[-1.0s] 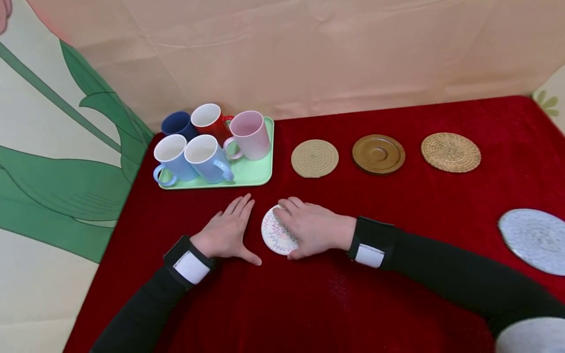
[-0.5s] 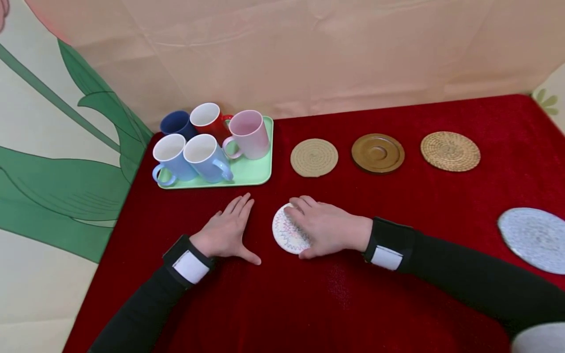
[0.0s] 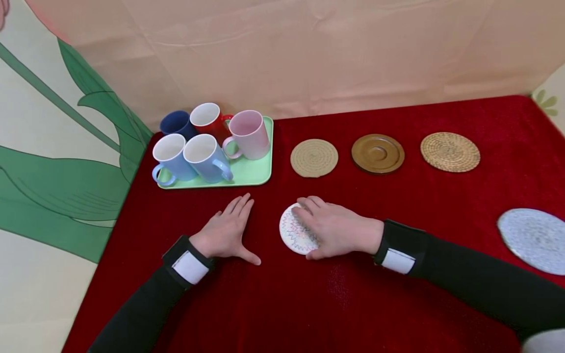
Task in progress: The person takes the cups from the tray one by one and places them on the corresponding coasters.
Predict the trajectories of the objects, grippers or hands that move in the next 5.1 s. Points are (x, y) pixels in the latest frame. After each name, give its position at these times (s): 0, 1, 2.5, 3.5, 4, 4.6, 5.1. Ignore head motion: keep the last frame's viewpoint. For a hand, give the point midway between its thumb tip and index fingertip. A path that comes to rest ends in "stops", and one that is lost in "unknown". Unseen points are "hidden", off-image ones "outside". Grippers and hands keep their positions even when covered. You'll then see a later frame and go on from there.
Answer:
blue-gray woven coaster: (538, 241) (538, 241) (538, 241) (534, 239) (533, 239) (533, 239) (518, 236)

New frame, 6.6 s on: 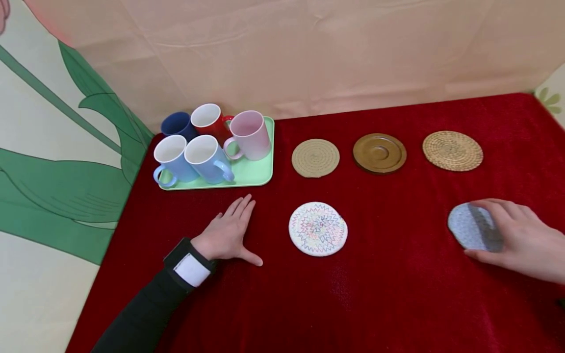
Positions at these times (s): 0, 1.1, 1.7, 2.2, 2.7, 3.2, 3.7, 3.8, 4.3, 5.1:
blue-gray woven coaster: (483, 229) (450, 226) (424, 225) (408, 226) (398, 226) stops
right hand: (486, 229) (450, 227) (424, 228) (407, 228) (399, 228) (394, 228) stops

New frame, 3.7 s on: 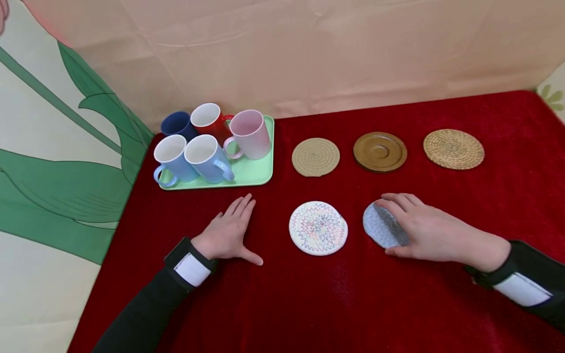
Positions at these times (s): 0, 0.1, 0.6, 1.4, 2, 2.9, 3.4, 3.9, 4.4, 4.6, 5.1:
right hand: (395, 227) (395, 228) (395, 228) (395, 227) (399, 216) (406, 210) stops

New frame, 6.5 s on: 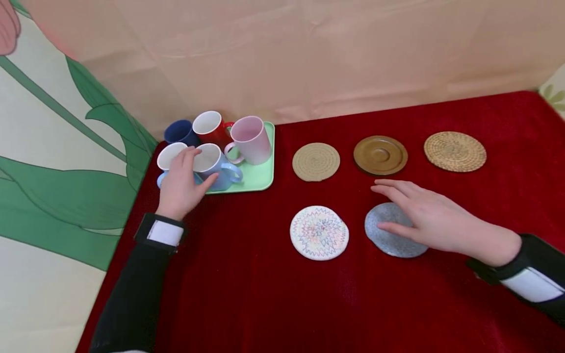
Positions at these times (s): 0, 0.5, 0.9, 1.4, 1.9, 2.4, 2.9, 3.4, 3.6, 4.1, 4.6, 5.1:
light blue mug: (212, 167) (211, 167) (211, 167) (211, 167) (211, 167) (211, 167) (213, 167) (217, 153) (227, 149) (263, 147) (311, 137) (316, 140)
left hand: (223, 164) (210, 184) (217, 196) stops
right hand: (391, 209) (360, 203) (335, 196) (274, 173) (246, 169) (238, 171) (241, 171) (251, 157) (263, 152) (302, 149) (341, 147) (338, 151)

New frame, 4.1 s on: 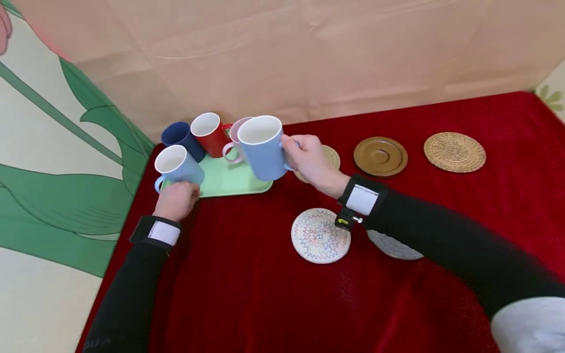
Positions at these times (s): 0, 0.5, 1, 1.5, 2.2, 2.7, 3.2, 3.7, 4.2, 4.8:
light blue mug: (263, 148) (312, 138) (316, 141) (313, 144) (311, 146) stops
right hand: (302, 150) (342, 148) (339, 152) (333, 157) (324, 164) (318, 167) (320, 168) (346, 144) (327, 145) (329, 145)

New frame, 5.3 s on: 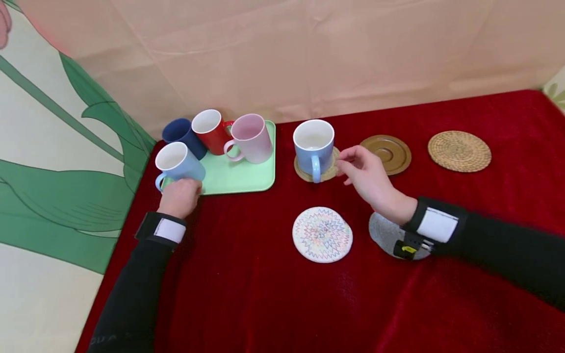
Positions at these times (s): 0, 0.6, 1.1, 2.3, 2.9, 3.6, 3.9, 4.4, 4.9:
pink mug: (252, 138) (252, 138) (252, 138) (252, 138) (252, 138) (252, 138) (252, 139) (251, 142) (246, 149)
left hand: (211, 194) (212, 194) (211, 194) (211, 194) (212, 195) (238, 151) (247, 141) (252, 155) (263, 164)
right hand: (352, 159) (342, 175) (322, 168) (326, 166) (362, 162) (364, 174) (362, 178) (361, 184) (357, 188)

